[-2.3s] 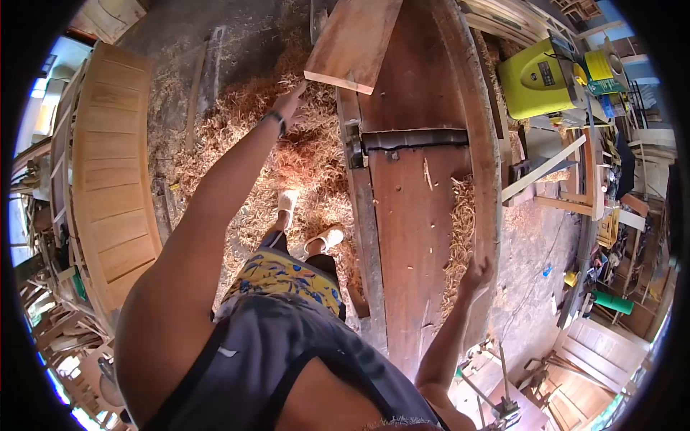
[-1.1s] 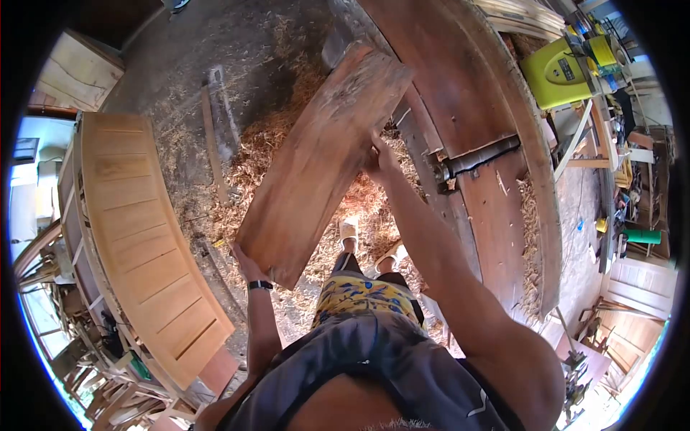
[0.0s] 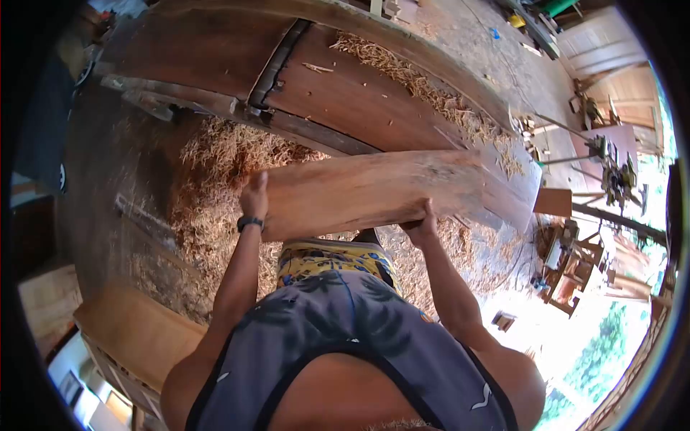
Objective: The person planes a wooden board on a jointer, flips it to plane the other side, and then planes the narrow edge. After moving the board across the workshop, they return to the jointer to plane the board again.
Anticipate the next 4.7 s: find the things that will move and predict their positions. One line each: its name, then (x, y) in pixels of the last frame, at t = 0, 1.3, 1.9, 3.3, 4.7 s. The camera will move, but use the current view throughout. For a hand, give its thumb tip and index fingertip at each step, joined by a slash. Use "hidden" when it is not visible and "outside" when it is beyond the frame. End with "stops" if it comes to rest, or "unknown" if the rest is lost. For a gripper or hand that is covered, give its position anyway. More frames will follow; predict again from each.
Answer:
wide wooden board: (372, 192) (419, 125) (416, 114) (406, 89) (387, 70)
left hand: (265, 170)/(261, 182) (363, 94)/(334, 83) (350, 83)/(325, 70) unknown
right hand: (433, 197)/(408, 197) (474, 197)/(480, 181) (461, 194)/(458, 172) (445, 171)/(444, 153) (429, 163)/(429, 146)

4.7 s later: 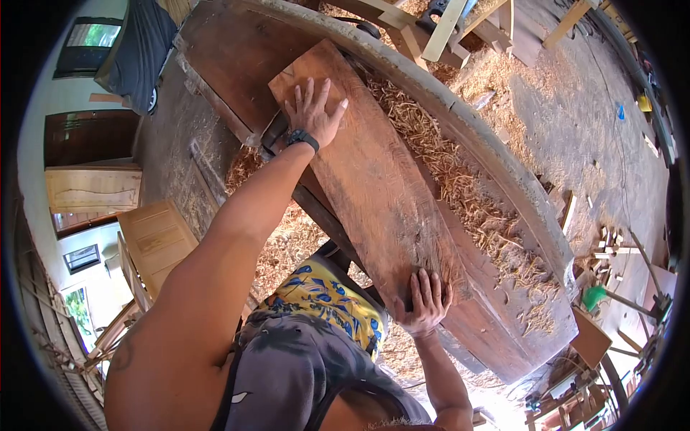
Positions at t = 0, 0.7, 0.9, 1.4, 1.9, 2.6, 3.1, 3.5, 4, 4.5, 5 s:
wide wooden board: (370, 172) (360, 165) (357, 161) (349, 155) (340, 144) (329, 132) (317, 125) (308, 123) (303, 120) (306, 113) (308, 105)
left hand: (346, 103)/(326, 79) (336, 96)/(318, 73) (333, 94)/(316, 71) unknown
right hand: (400, 295)/(416, 276) (389, 288)/(405, 268) (386, 284)/(402, 265) (378, 275)/(394, 255) (369, 266)/(385, 245) (358, 252)/(373, 231) (351, 242)/(366, 222) (345, 234)/(360, 213) (340, 225)/(353, 203) unknown

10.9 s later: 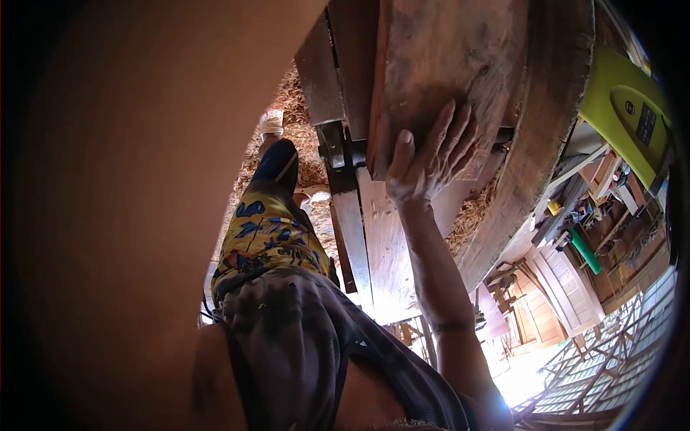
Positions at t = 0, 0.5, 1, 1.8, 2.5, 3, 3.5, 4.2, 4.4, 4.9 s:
wide wooden board: hidden hidden outside outside (162, 147) (217, 252) (344, 311) (352, 326) (349, 329) (353, 317)

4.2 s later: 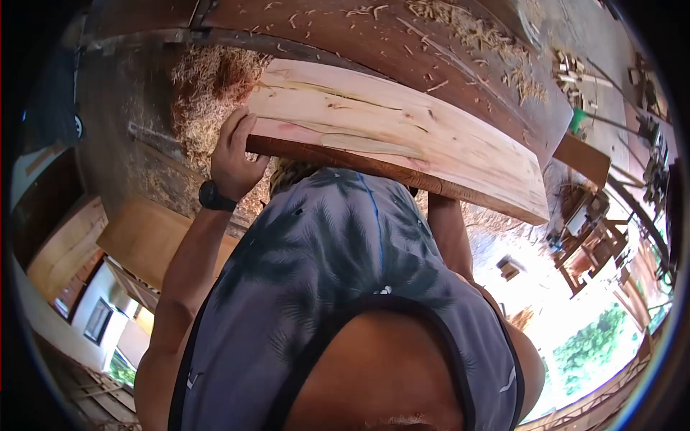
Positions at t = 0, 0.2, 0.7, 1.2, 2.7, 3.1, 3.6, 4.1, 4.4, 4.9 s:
wide wooden board: (399, 129) (408, 142) (421, 135) (423, 115) (381, 46) (370, 24) (343, 14) (328, 1) outside outside
left hand: (264, 146)/(253, 114) (279, 145)/(274, 109) (301, 128)/(294, 93) (307, 74)/(301, 65) (349, 8)/outside outside outside outside outside outside
right hand: (460, 154)/(438, 135) (457, 158)/(438, 137) (460, 170)/(439, 153) (526, 158)/(538, 168) (494, 136)/(514, 121) (459, 118)/(469, 89) unknown

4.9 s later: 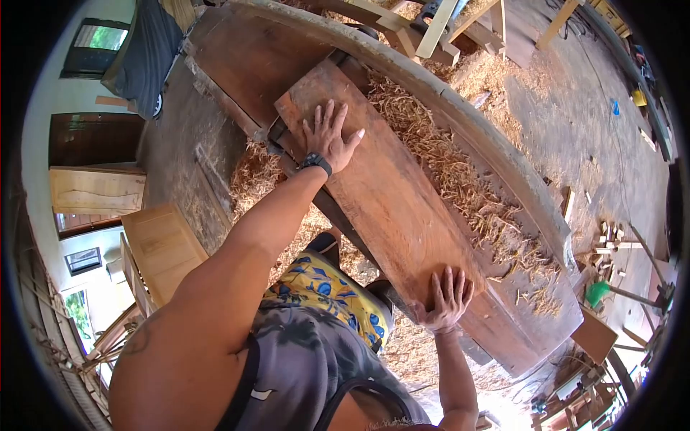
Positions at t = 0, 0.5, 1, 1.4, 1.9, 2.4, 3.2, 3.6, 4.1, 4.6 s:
wide wooden board: (383, 185) (379, 178) (377, 166) (372, 162) (367, 161) (361, 150) (348, 141) (341, 135) (332, 123) (325, 119)
left hand: (360, 133)/(344, 103) (358, 124)/(344, 97) (359, 113)/(346, 87) (356, 111)/(345, 85) (351, 108)/(341, 81) (343, 102)/(333, 77) (332, 92)/(324, 69) (325, 87)/(316, 66) (319, 79)/(309, 61) (316, 75)/(305, 58)
right hand: (417, 297)/(436, 275) (413, 291)/(432, 268) (406, 284)/(426, 261) (404, 280)/(424, 257) unknown

